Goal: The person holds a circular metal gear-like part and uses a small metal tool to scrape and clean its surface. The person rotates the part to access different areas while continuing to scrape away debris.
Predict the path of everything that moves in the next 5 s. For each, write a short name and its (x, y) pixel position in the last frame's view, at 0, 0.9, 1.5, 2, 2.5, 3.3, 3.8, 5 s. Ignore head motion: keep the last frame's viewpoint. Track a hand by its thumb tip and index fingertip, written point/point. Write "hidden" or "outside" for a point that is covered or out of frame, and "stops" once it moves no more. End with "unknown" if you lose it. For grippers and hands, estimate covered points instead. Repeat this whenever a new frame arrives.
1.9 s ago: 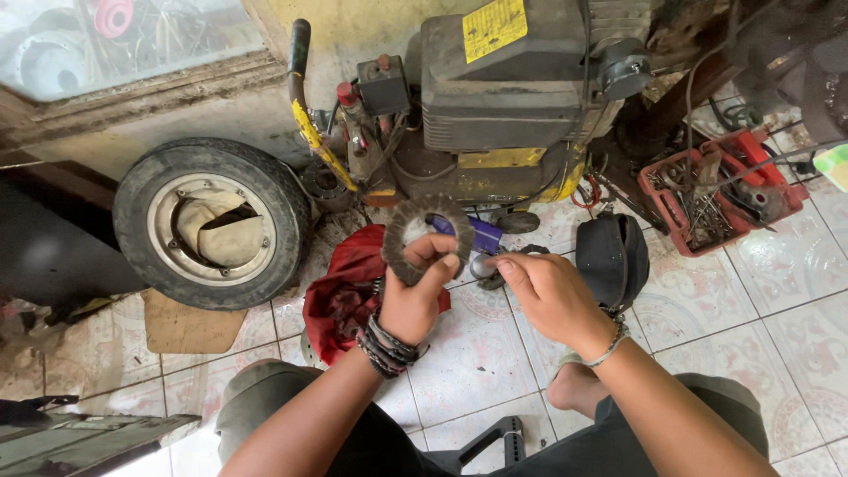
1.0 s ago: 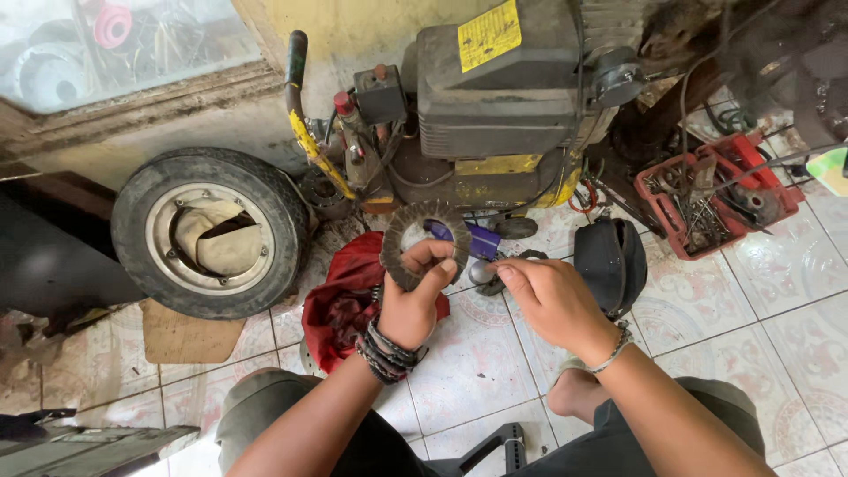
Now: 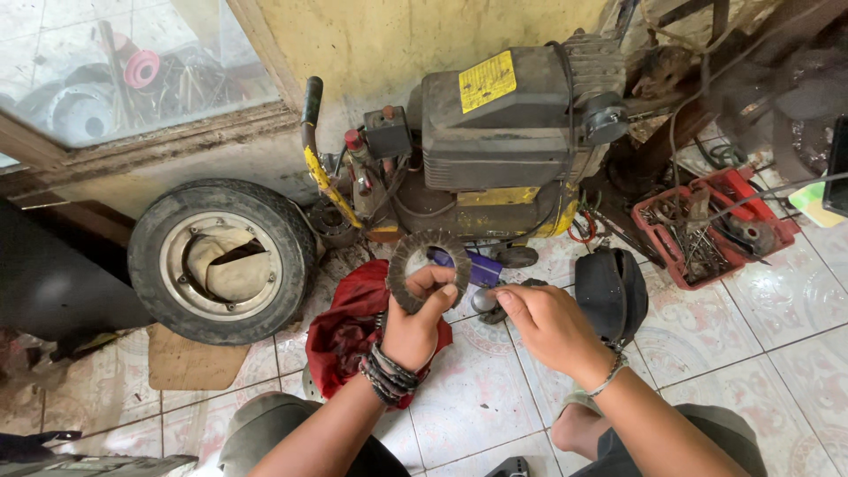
grooved metal clutch ring: (428, 272) (430, 275) (433, 278) (427, 276) (419, 269) (443, 283) (428, 279) (423, 275)
left hand: (453, 287)/(457, 280) (455, 289)/(459, 280) (461, 292)/(463, 283) (454, 289)/(460, 283) (446, 284)/(450, 276) (470, 299)/(472, 293) (454, 292)/(459, 287) (448, 290)/(456, 284)

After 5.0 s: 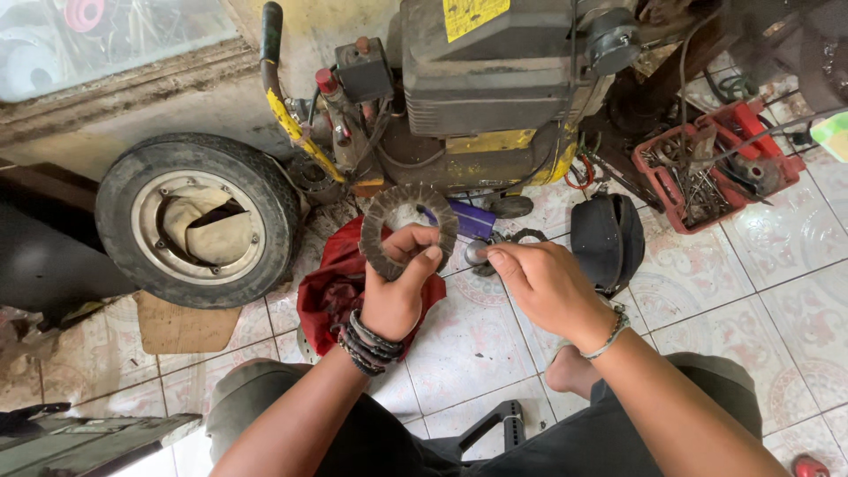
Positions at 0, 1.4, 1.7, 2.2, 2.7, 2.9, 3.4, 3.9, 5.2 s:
grooved metal clutch ring: (409, 232) (418, 238) (419, 238) (440, 247) (408, 235) (419, 238) (412, 235) (409, 234) (405, 231)
left hand: (437, 247)/(446, 240) (447, 252)/(453, 245) (446, 253)/(452, 247) (464, 264)/(470, 261) (438, 249)/(442, 243) (449, 252)/(453, 246) (442, 252)/(446, 244) (437, 248)/(443, 241) (434, 246)/(439, 241)
right hand: (495, 248)/(482, 259) (491, 250)/(471, 257) (493, 249)/(474, 256) (478, 253)/(485, 279) (499, 252)/(480, 261) (494, 249)/(472, 254) (495, 250)/(476, 253) (496, 246)/(476, 251) (487, 243)/(468, 246)

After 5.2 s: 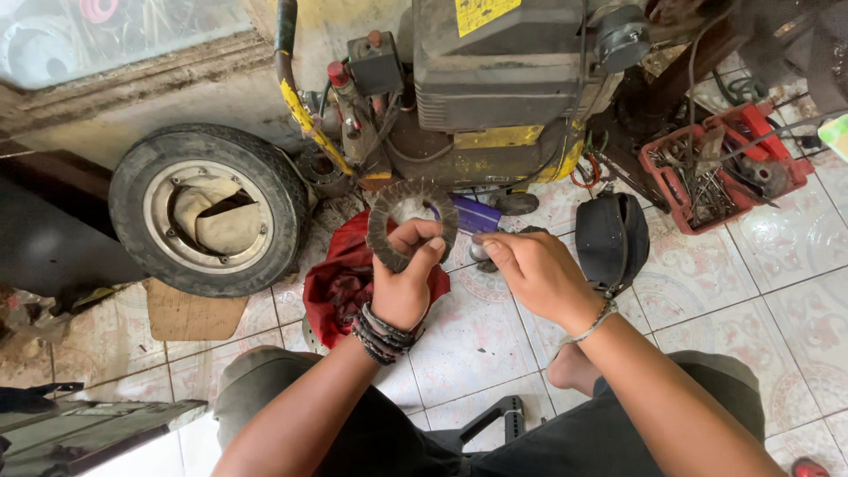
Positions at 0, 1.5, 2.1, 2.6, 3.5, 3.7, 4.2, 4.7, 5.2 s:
grooved metal clutch ring: (412, 225) (380, 215) (428, 235) (411, 217) (413, 218) (415, 220) (433, 234) (422, 225) (385, 210)
thin metal scraping tool: (469, 235) (502, 225) (491, 238) (486, 241) (486, 241) (487, 241) (490, 249) (487, 243) (504, 233)
left hand: (441, 240)/(445, 236) (410, 230)/(417, 226) (443, 244)/(448, 236) (439, 234)/(446, 228) (437, 235)/(442, 227) (443, 239)/(447, 230) (463, 252)/(467, 245) (453, 244)/(459, 236) (417, 231)/(422, 222)
right hand: (493, 238)/(474, 241) (529, 233)/(511, 231) (504, 244)/(498, 234) (511, 250)/(491, 251) (513, 250)/(494, 255) (514, 250)/(494, 255) (511, 254)/(491, 259) (511, 252)/(494, 255) (536, 242)/(513, 243)

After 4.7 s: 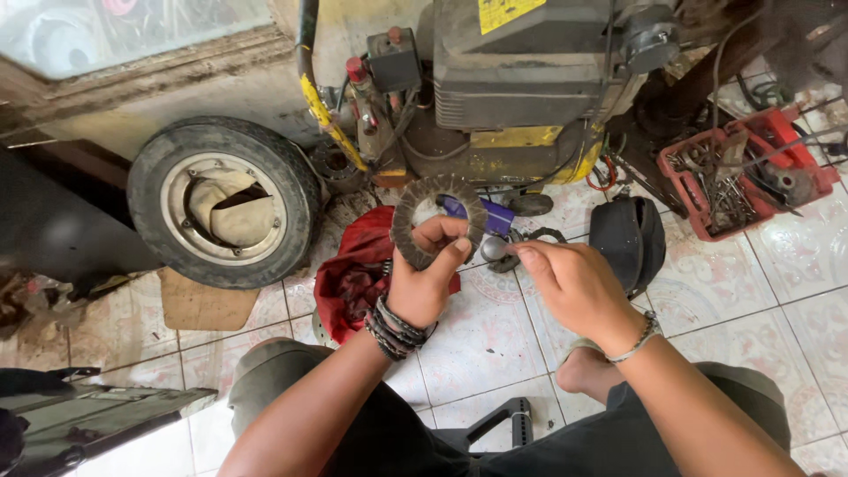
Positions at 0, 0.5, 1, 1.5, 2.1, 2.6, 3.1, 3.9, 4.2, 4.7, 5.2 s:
grooved metal clutch ring: (439, 221) (402, 205) (435, 221) (437, 222) (444, 224) (447, 228) (415, 207) (433, 210) (463, 229) stops
thin metal scraping tool: (504, 241) (521, 231) (517, 252) (517, 252) (518, 259) (521, 263) (519, 238) (503, 235) (506, 235) (501, 240) (496, 235)
left hand: (469, 242)/(476, 233) (434, 227)/(439, 218) (458, 248)/(465, 240) (461, 250)/(468, 249) (461, 257)/(467, 257) (463, 262)/(474, 260) (441, 231)/(448, 224) (467, 230)/(471, 221) (488, 246)/(491, 237) (493, 254)/(495, 241) (488, 250)/(492, 245)
right hand: (528, 251)/(510, 254) (555, 241)/(530, 242) (546, 258)/(525, 255) (545, 259)/(527, 256) (543, 266)/(530, 264) (543, 263)/(528, 268) (554, 251)/(527, 251) (531, 246)/(505, 249) (516, 244)/(503, 261) stops

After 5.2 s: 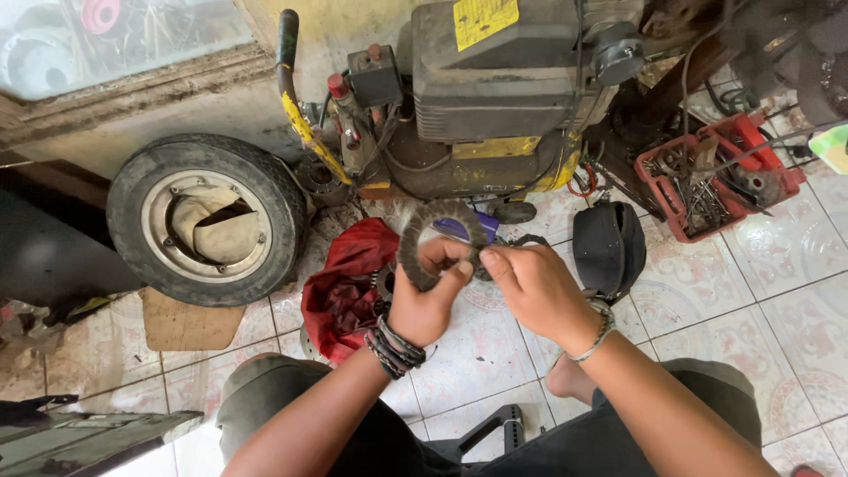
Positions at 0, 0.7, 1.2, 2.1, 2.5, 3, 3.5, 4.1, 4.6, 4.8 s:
grooved metal clutch ring: (443, 245) (424, 245) (420, 221) (426, 228) (432, 234) (431, 232) (435, 237) (408, 222) stops
thin metal scraping tool: (477, 245) (494, 257) (512, 241) (497, 248) (496, 251) (495, 260) (495, 263) (494, 251) stops
left hand: (469, 261)/(473, 255) (441, 254)/(448, 249) (445, 247)/(454, 236) (451, 254)/(458, 243) (452, 264)/(460, 254) (452, 262)/(458, 251) (457, 262)/(463, 254) (434, 241)/(441, 229) (445, 245)/(449, 234) (443, 244)/(447, 235)
right hand: (491, 251)/(483, 276) (511, 283)/(484, 248) (536, 250)/(511, 248) (521, 255)/(500, 252) (524, 262)/(505, 258) (517, 269)/(501, 265) (514, 264)/(499, 272) (519, 261)/(493, 264) stops

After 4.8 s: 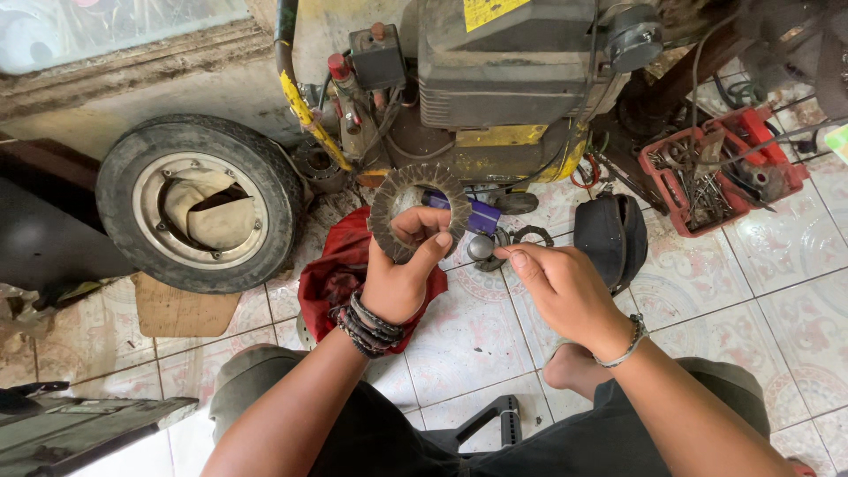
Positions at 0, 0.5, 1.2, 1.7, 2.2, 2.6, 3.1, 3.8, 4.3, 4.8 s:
grooved metal clutch ring: (419, 213) (431, 221) (424, 221) (425, 219) (430, 223) (434, 226) (434, 229) (416, 213) (426, 212) (419, 209)
thin metal scraping tool: (497, 242) (496, 243) (489, 242) (506, 251) (506, 258) (502, 261) (502, 261) (501, 233) (493, 237) (492, 237)
left hand: (449, 235)/(453, 226) (459, 240)/(463, 233) (457, 239)/(464, 227) (445, 247)/(452, 241) (447, 253)/(456, 249) (448, 259)/(459, 255) (451, 261)/(460, 254) (442, 236)/(449, 228) (454, 232)/(459, 221) (446, 230)/(452, 221)
right hand: (520, 255)/(497, 259) (517, 251)/(493, 259) (512, 253)/(487, 264) (532, 260)/(515, 256) (528, 265)/(513, 260) (524, 261)/(507, 261) (523, 265)/(508, 266) (528, 250)/(492, 250) (516, 248)/(488, 254) (512, 247)/(488, 256)

